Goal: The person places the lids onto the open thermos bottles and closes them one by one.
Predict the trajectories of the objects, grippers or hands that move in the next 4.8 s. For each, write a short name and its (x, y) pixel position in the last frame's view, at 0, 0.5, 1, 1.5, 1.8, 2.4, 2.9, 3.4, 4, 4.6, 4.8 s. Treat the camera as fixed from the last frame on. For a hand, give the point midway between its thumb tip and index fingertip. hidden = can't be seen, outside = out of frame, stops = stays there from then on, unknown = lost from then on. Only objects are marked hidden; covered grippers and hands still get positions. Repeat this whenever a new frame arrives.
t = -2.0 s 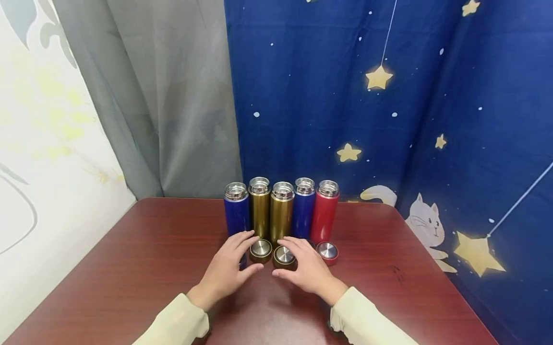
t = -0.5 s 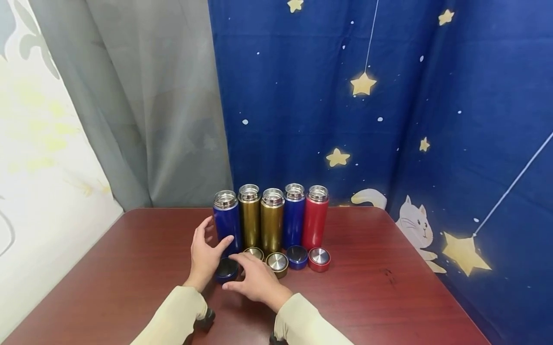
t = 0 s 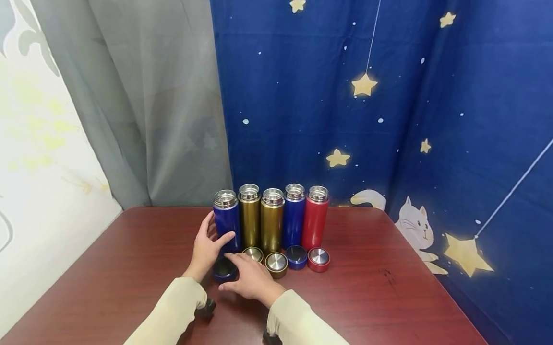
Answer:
blue thermos bottle: (228, 223) (227, 224) (227, 225) (226, 227) (226, 229) (225, 233) (225, 235) (225, 238) (226, 242) stops
blue lid with black top: (226, 271) (223, 272) (225, 276) (228, 281) (233, 280) (242, 274) (247, 260) (249, 254) (252, 243) (250, 236) (247, 235)
left hand: (218, 222) (221, 223) (220, 225) (219, 226) (219, 227) (219, 231) (219, 233) (220, 236) (220, 240) (221, 244) (220, 246)
right hand: (216, 272) (214, 278) (216, 280) (220, 283) (222, 281) (231, 272) (240, 257) (246, 250) (250, 240) (248, 234) (247, 232)

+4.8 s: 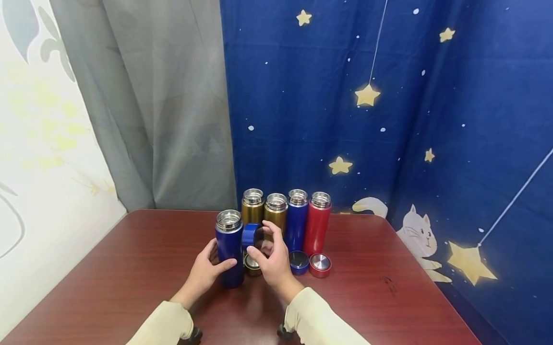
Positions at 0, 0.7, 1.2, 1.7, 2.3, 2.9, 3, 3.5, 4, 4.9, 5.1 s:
blue lid with black top: (253, 237) (246, 225) (242, 217) (233, 217) (228, 220) stops
left hand: (224, 248) (223, 251) (224, 251) (224, 251) (224, 251) (225, 244) (225, 237) stops
right hand: (251, 235) (244, 225) (235, 215) (222, 213) (216, 217) (221, 221) (222, 221) (220, 221) (216, 222) (224, 220) (224, 221)

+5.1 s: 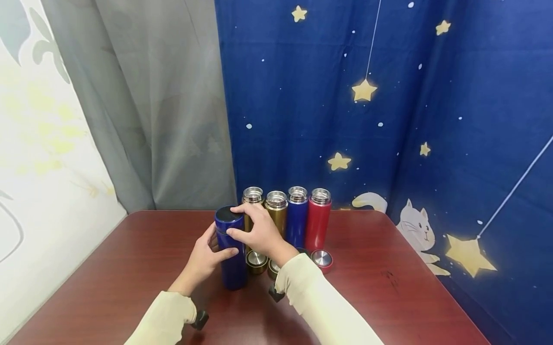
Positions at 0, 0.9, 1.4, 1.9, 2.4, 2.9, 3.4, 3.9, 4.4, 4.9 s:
right hand: (224, 220) (230, 211) (228, 220) (233, 220) (225, 220) (221, 222) stops

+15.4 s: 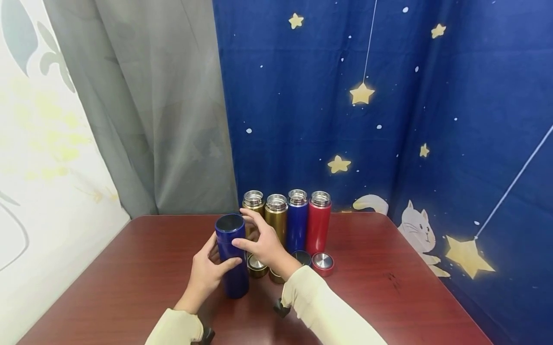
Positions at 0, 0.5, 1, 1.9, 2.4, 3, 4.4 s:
blue thermos bottle: (234, 261) (232, 258) (229, 255) (224, 252) (221, 250) (218, 247) (212, 243)
blue lid with black top: (230, 226) (228, 224) (225, 222) (221, 219) (217, 217) (213, 215) (206, 212)
gold lid with steel top: (257, 265) (257, 265) (257, 265) (257, 265) (257, 265) (253, 267) (253, 277)
left hand: (225, 243) (222, 240) (219, 238) (214, 236) (211, 233) (208, 230) (202, 226)
right hand: (232, 226) (242, 237) (241, 247) (239, 261) (238, 266) (241, 274) (246, 279)

